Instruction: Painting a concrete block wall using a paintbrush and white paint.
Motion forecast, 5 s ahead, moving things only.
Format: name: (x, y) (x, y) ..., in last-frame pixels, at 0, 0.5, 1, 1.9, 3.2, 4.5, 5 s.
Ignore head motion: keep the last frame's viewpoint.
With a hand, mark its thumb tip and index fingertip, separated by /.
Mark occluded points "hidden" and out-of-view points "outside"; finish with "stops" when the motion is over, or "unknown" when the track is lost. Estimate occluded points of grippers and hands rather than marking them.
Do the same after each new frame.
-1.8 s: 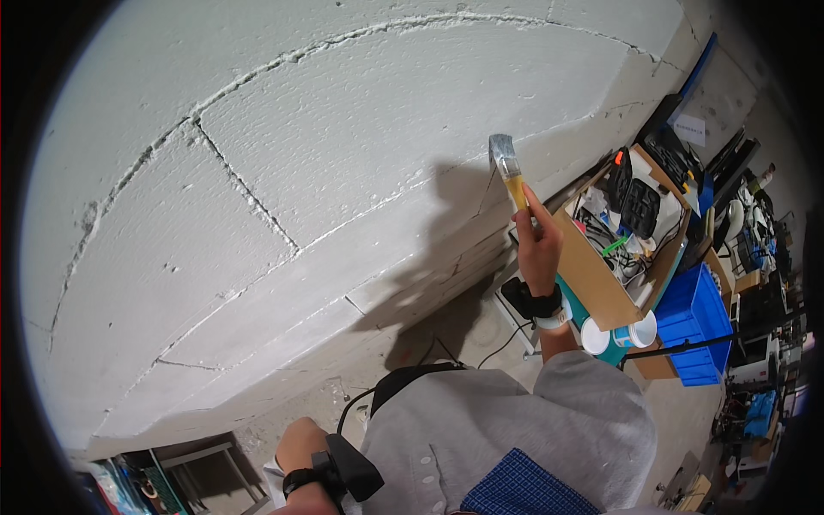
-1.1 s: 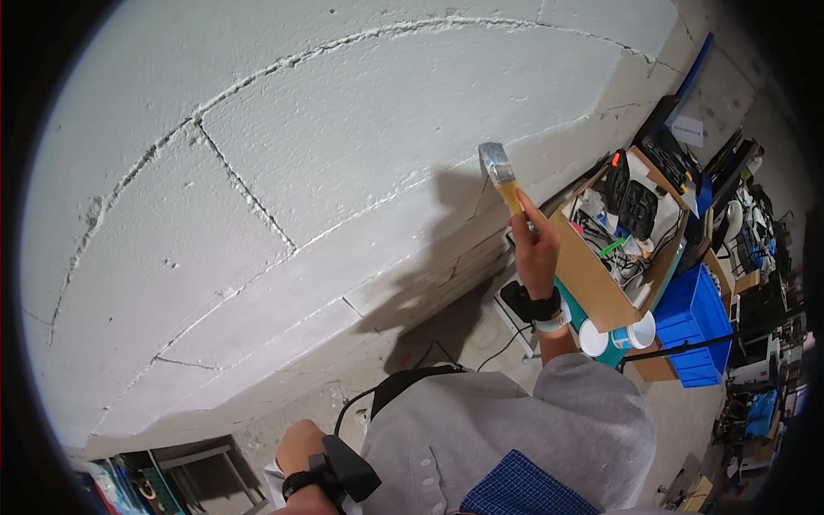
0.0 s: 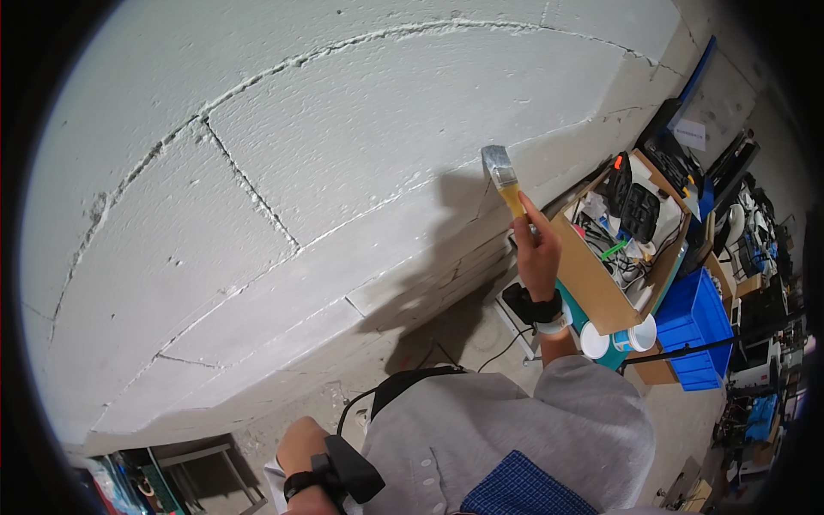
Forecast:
yellow-handled paintbrush: (509, 191) (507, 190) (507, 191) (507, 192) (575, 243) (577, 380) (573, 407)
right hand: (519, 215)/(522, 190) (519, 215)/(521, 191) (518, 217)/(520, 194) (519, 216)/(522, 193) (578, 266)/(589, 246) (582, 399)/(589, 380) (584, 416)/(583, 399)

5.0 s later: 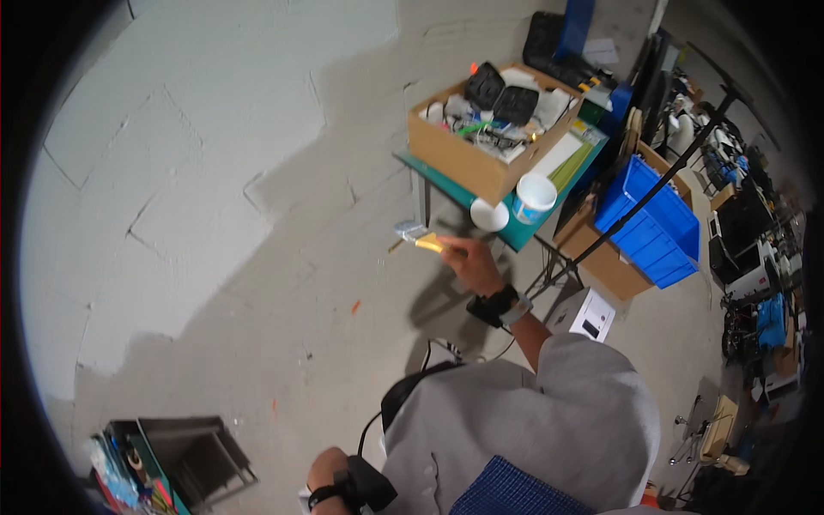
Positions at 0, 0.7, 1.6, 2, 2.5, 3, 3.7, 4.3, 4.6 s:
yellow-handled paintbrush: (427, 241) (549, 270) (504, 268) (461, 275) (391, 283) (330, 298) (252, 270) (244, 238) (232, 218)
left hand: outside (680, 508)/outside unknown
right hand: (444, 248)/(439, 233) (559, 275)/(556, 265) (517, 271)/(512, 260) (475, 276)/(469, 265) (404, 285)/(400, 272) (341, 295)/(335, 284) (260, 265)/(253, 259) (256, 237)/(248, 229) (242, 224)/(237, 212)

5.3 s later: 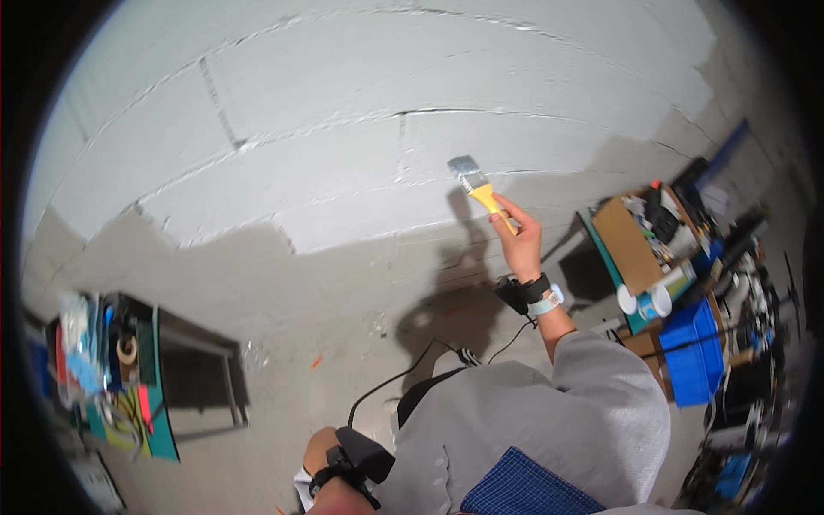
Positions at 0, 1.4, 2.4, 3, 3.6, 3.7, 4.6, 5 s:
yellow-handled paintbrush: (482, 192) (636, 360) (620, 343) (612, 365) (559, 398) (548, 399) (546, 415) (517, 381)
left hand: outside (679, 499)/outside (673, 368)/(674, 367) (594, 347)/(603, 342) (450, 449)/(483, 435) (444, 461)/(471, 446) (468, 497)/(481, 465) (421, 502)/(438, 474)
right hand: (492, 212)/(494, 192) (635, 371)/(640, 363) (621, 353)/(625, 344) (615, 376)/(612, 372) (564, 395)/(555, 399) (555, 399)/(547, 404) (553, 413)/(550, 418) (519, 383)/(520, 386)

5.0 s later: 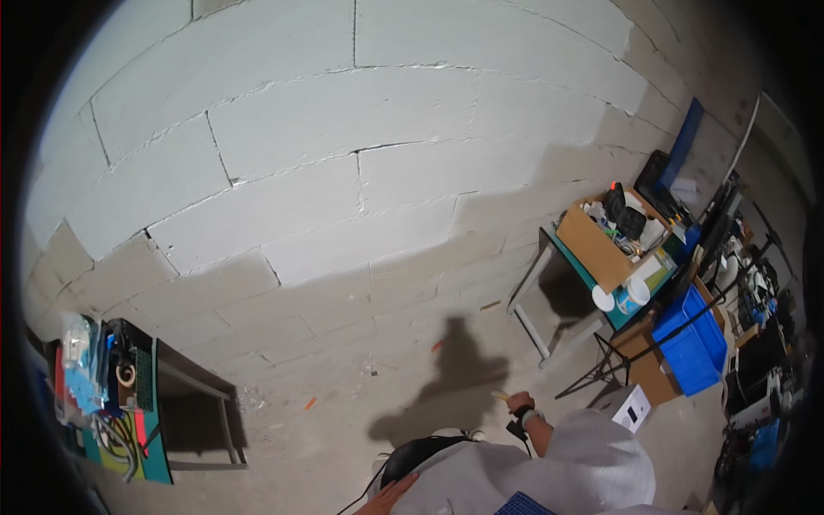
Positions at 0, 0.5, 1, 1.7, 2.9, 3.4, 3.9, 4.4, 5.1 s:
yellow-handled paintbrush: (503, 395) (475, 320) (529, 284) (549, 212) (397, 174) (464, 171) (498, 165) (467, 179) (504, 174)
left hand: (410, 514)/(423, 482) (378, 506)/(394, 480) (407, 487)/(427, 464) (451, 478)/(475, 435) (408, 391)/(427, 337) (406, 377)/(424, 327) (415, 370)/(428, 329) (428, 356)/(442, 322) (429, 355)/(445, 321)
right hand: (506, 396)/(508, 400) (490, 330)/(479, 331) (534, 290)/(525, 303) (551, 224)/(546, 214) (407, 177)/(401, 179) (472, 179)/(466, 174) (503, 170)/(501, 161) (473, 189)/(470, 181) (506, 181)/(505, 171)

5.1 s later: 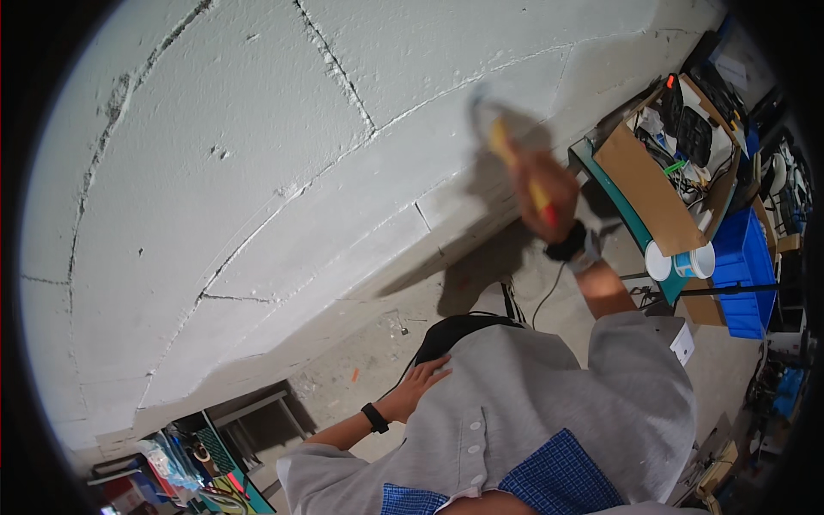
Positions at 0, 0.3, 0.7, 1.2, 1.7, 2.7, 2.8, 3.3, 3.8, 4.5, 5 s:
yellow-handled paintbrush: (507, 148) (536, 134) (533, 126) (531, 141) (351, 241) (524, 159) (441, 184) (336, 244) (331, 287) (593, 130) (487, 166)
left hand: (437, 409)/(450, 365) (435, 414)/(447, 370) (423, 430)/(430, 387) (412, 439)/(419, 400) (409, 440)/(418, 401) (410, 449)/(417, 409) (408, 450)/(415, 413) (409, 450)/(414, 421) (411, 444)/(415, 414) (438, 434)/(449, 394) (469, 413)/(479, 369)
right hand: (514, 163)/(508, 142) (554, 143)/(552, 133) (531, 139)/(535, 153) (543, 149)/(542, 159) (375, 254)/(379, 251) (512, 170)/(510, 176) (437, 199)/(455, 208) (349, 255)/(356, 253) (345, 301)/(349, 296) (591, 134)/(589, 144) (517, 173)/(494, 185)

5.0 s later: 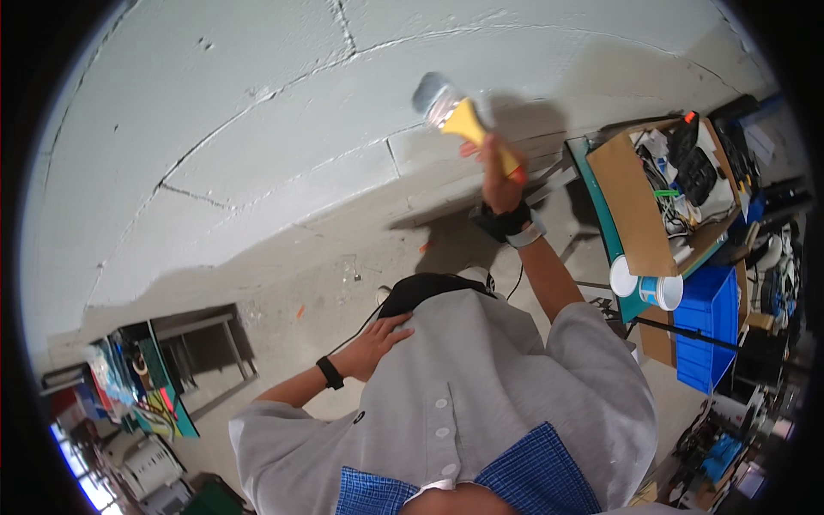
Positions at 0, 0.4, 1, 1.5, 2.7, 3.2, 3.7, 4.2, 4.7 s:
yellow-handled paintbrush: (465, 122) (503, 114) (536, 112) (350, 164) (413, 158) (575, 118) (493, 122) (331, 183) (309, 184)
left hand: (395, 369)/(413, 326) (408, 366)/(421, 321) (395, 377)/(404, 333) (365, 406)/(364, 351) (355, 379)/(376, 342) (372, 375)/(398, 336) (382, 383)/(396, 332) (356, 389)/(362, 339) (356, 389)/(370, 352)
right hand: (492, 135)/(468, 143) (534, 118)/(505, 124) (529, 116)/(528, 125) (350, 174)/(357, 176) (416, 171)/(422, 169) (561, 124)/(558, 131) (486, 132)/(488, 135) (330, 200)/(332, 193) (324, 200)/(323, 190)

